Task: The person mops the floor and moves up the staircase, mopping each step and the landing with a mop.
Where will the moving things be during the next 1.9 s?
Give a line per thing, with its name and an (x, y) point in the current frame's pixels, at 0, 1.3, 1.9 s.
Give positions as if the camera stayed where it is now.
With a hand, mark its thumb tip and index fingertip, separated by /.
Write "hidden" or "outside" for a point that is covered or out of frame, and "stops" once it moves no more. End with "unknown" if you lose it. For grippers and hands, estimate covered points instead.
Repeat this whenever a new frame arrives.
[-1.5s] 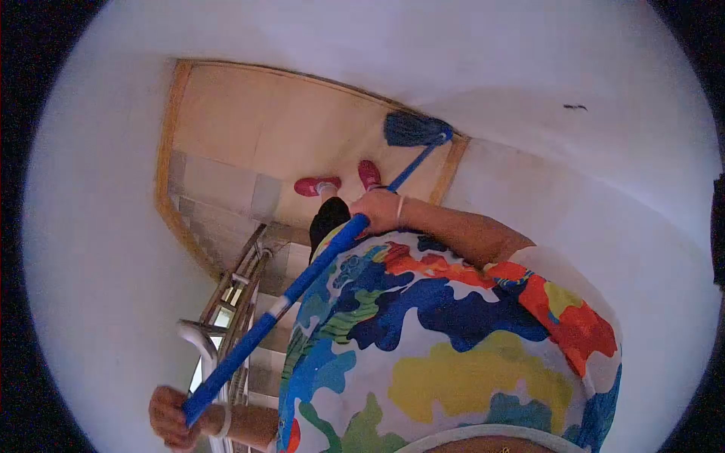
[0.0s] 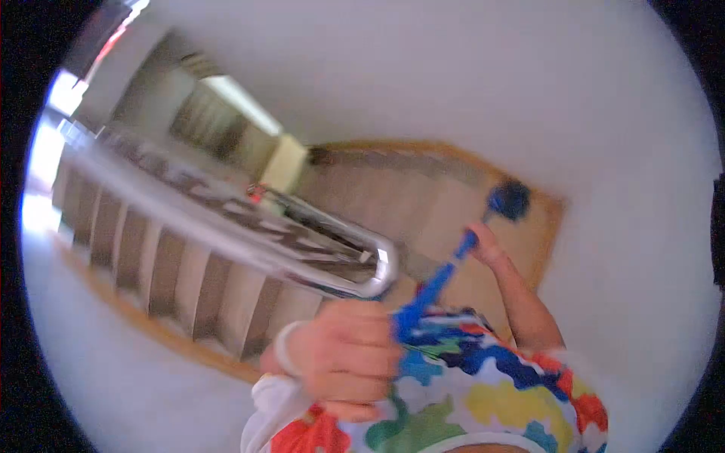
blue string mop: (468, 243) (600, 131) (600, 131)
left hand: (383, 408)/(366, 383) (427, 372)/(424, 369) outside
right hand: (463, 246)/(466, 235) (537, 198)/(540, 197) (264, 131)/(263, 122)

